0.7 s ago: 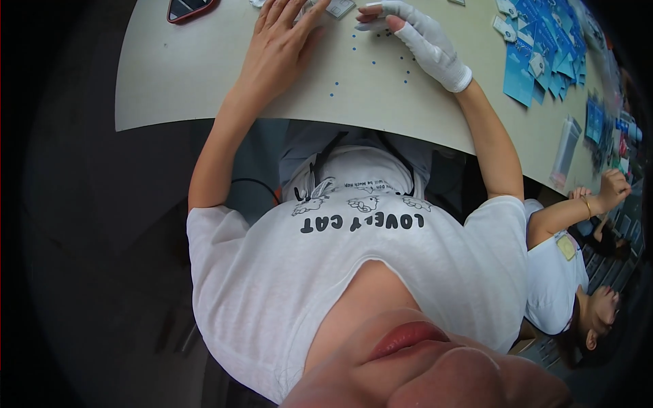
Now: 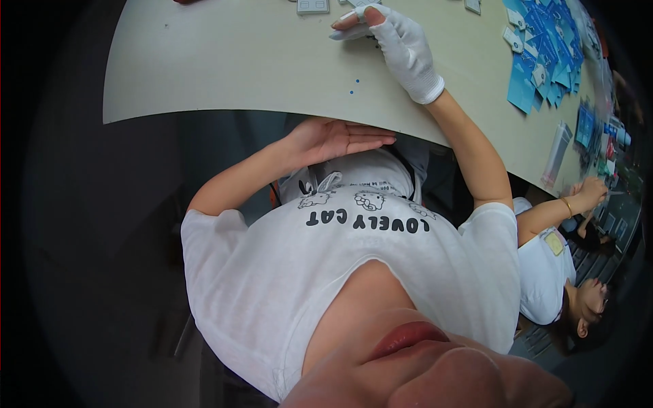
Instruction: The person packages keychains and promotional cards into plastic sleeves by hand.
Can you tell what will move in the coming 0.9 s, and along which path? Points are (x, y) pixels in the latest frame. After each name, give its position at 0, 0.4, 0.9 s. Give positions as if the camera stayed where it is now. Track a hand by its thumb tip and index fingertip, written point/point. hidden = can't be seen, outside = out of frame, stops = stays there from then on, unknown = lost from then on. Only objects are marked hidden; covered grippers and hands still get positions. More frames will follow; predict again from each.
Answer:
small blue paper punch-out scraps: (370, 43) (361, 64) (348, 96)
left hand: (349, 97)/(383, 121) (349, 86)/(385, 115) (329, 86)/(375, 105)
right hand: (369, 14)/(347, 20) (351, 84)/(333, 106) (352, 63)/(330, 58)

